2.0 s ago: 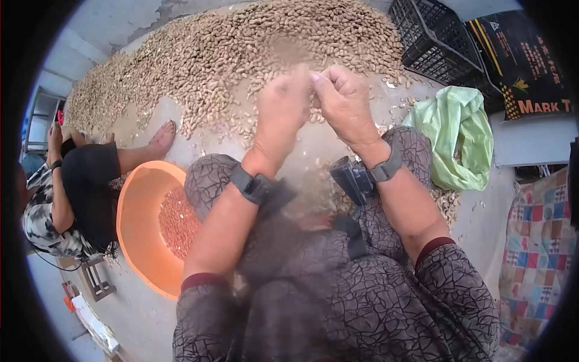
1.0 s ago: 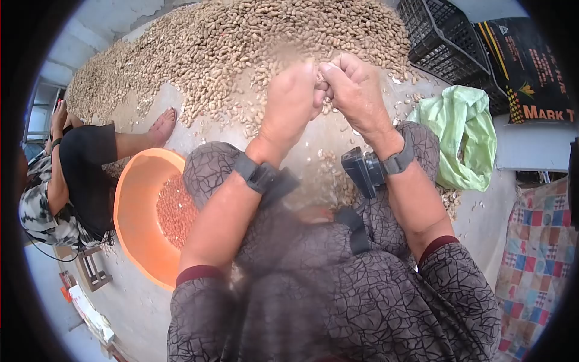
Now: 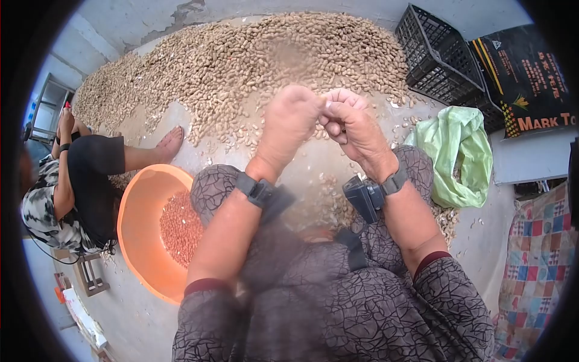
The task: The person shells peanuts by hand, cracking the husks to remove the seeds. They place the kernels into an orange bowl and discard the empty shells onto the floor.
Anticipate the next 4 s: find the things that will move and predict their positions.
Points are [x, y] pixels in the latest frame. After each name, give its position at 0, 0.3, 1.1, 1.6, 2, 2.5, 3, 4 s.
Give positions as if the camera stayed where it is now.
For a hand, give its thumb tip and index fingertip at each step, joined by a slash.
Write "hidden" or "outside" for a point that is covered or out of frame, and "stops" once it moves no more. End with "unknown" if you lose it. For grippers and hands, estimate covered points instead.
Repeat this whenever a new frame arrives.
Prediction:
tan peanut pod: [325, 103] [327, 101] [326, 108] [322, 106] [329, 104] [318, 109] [319, 113] hidden
left hand: [321, 96]/[317, 99] [328, 110]/[320, 103] [322, 112]/[320, 112] [313, 107]/[315, 106] [322, 112]/[321, 107] [316, 113]/[323, 109] [312, 113]/[319, 117] [298, 104]/[309, 113]
right hand: [326, 102]/[324, 107] [333, 100]/[331, 107] [330, 111]/[326, 116] [330, 107]/[327, 113] [332, 103]/[332, 113] [327, 112]/[324, 108] [328, 112]/[325, 114] [336, 96]/[327, 128]

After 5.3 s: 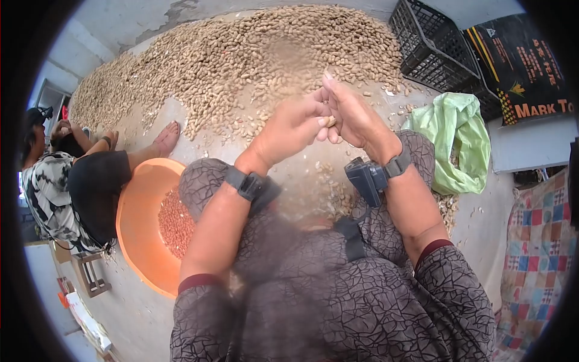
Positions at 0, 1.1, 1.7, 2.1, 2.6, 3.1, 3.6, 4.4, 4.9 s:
tan peanut pod: [330, 120] [308, 98] [313, 101] [309, 100] [312, 103] [309, 107] [301, 111] [295, 113] [301, 103]
left hand: [330, 117]/[336, 121] [308, 105]/[301, 98] [310, 102]/[309, 101] [306, 101]/[306, 99] [313, 106]/[309, 108] [298, 103]/[302, 111] [298, 97]/[300, 108] [293, 103]/[292, 112] [305, 105]/[305, 114]
right hand: [329, 76]/[312, 106] [316, 97]/[319, 100] [321, 97]/[317, 99] [318, 99]/[316, 102] [318, 104]/[317, 107] [313, 109]/[314, 111] [304, 113]/[303, 111] [308, 112]/[306, 110] [302, 110]/[307, 103]

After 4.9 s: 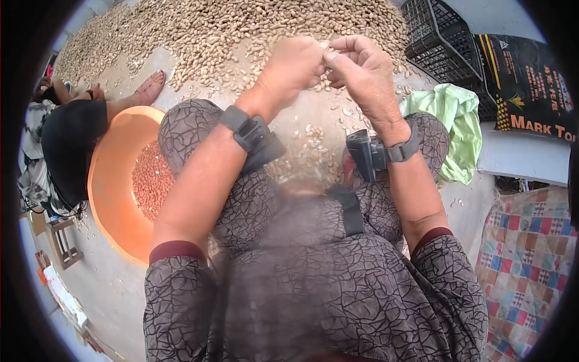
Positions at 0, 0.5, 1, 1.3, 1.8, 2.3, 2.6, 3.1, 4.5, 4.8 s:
tan peanut pod: [326, 49] [352, 85] hidden hidden hidden hidden [309, 76] [301, 62] [297, 45] [299, 47]
handful of red peanut kernels: hidden hidden hidden hidden [265, 21] [264, 30] [255, 41] hidden hidden hidden
left hand: [327, 52]/[326, 61] [331, 37]/[331, 61] [284, 23]/[294, 35] outside [273, 3]/[284, 9] [276, 10]/[284, 18] [264, 20]/[272, 29] [251, 25]/[259, 36] [287, 47]/[291, 58] [289, 47]/[289, 61]
right hand: [329, 54]/[332, 50] [362, 79]/[356, 71] [347, 79]/[351, 85] [343, 92]/[345, 98] [332, 106]/[336, 113] [321, 101]/[323, 102] [311, 73]/[313, 75] [304, 55]/[306, 60] [288, 51]/[295, 49] [295, 54]/[307, 60]

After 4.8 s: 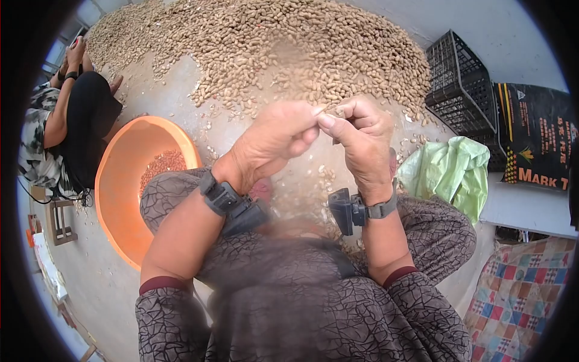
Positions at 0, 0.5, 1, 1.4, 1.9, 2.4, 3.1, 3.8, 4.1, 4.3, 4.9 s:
tan peanut pod: [329, 111] [311, 140] hidden hidden hidden hidden hidden hidden hidden hidden hidden
small bunch of unshelled peanuts: hidden hidden [346, 116] [346, 116] [346, 116] [346, 116] [346, 116] [343, 118] [335, 134] [333, 129] [324, 139]
left hand: [320, 111]/[317, 124] [298, 92]/[304, 102] [242, 57]/[259, 66] [229, 57]/[245, 63] [243, 50]/[259, 60] [250, 50]/[260, 64] [259, 52]/[266, 63] unknown
right hand: [324, 117]/[335, 125] [314, 136]/[322, 137] [322, 140]/[324, 145] [340, 144]/[341, 145] [358, 139]/[361, 141] [309, 191]/[308, 192] [331, 170]/[331, 171] [341, 120]/[349, 109] [340, 133]/[344, 122] [332, 113]/[337, 103] [331, 136]/[331, 125]

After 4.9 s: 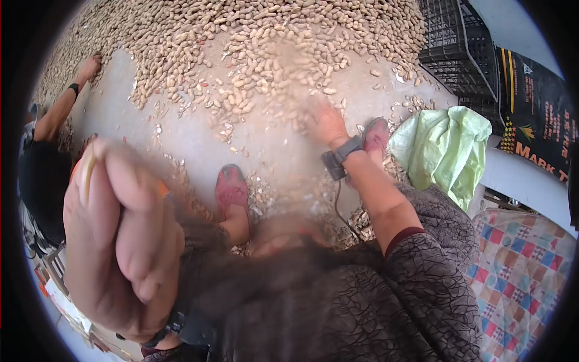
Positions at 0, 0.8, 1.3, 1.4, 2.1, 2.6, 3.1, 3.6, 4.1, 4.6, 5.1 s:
handful of red peanut kernels: hidden [98, 301] hidden hidden hidden [93, 256] [107, 237] [106, 231] [106, 224] [106, 217] [137, 169]
left hand: [93, 155]/[124, 186] [71, 304]/[74, 324] [56, 222]/[79, 215] [64, 235]/[93, 234] [77, 141]/[99, 145] [46, 214]/[73, 227] [93, 152]/[117, 157] [91, 167]/[115, 176] [38, 235]/[57, 240] [69, 166]/[107, 162] [124, 97]/[169, 99]
right hand: [309, 119]/[307, 104] [494, 250]/[491, 197] [476, 272]/[485, 229] [472, 228]/[475, 186] [396, 86]/[383, 85] [453, 149]/[424, 132] [382, 95]/[367, 96] [367, 108]/[341, 108] [433, 185]/[390, 140] [383, 111]/[362, 109] [381, 105]/[359, 102]

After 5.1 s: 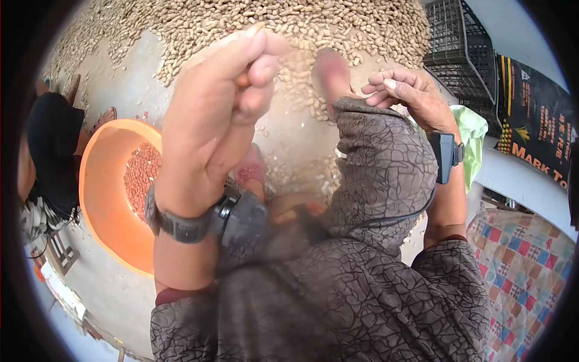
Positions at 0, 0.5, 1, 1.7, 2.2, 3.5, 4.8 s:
handful of red peanut kernels: [242, 81] hidden hidden hidden hidden hidden [267, 121]
left hand: [255, 32]/[282, 43] [276, 40]/[304, 51] [282, 38]/[303, 41] [295, 40]/[309, 44] [286, 60]/[298, 60] [302, 114]/[317, 120] [297, 74]/[316, 88]
right hand: [391, 83]/[375, 83] [452, 126]/[429, 109] [421, 130]/[398, 117] [462, 184]/[447, 177] [448, 177]/[438, 174] [458, 165]/[450, 164] [367, 94]/[365, 94]

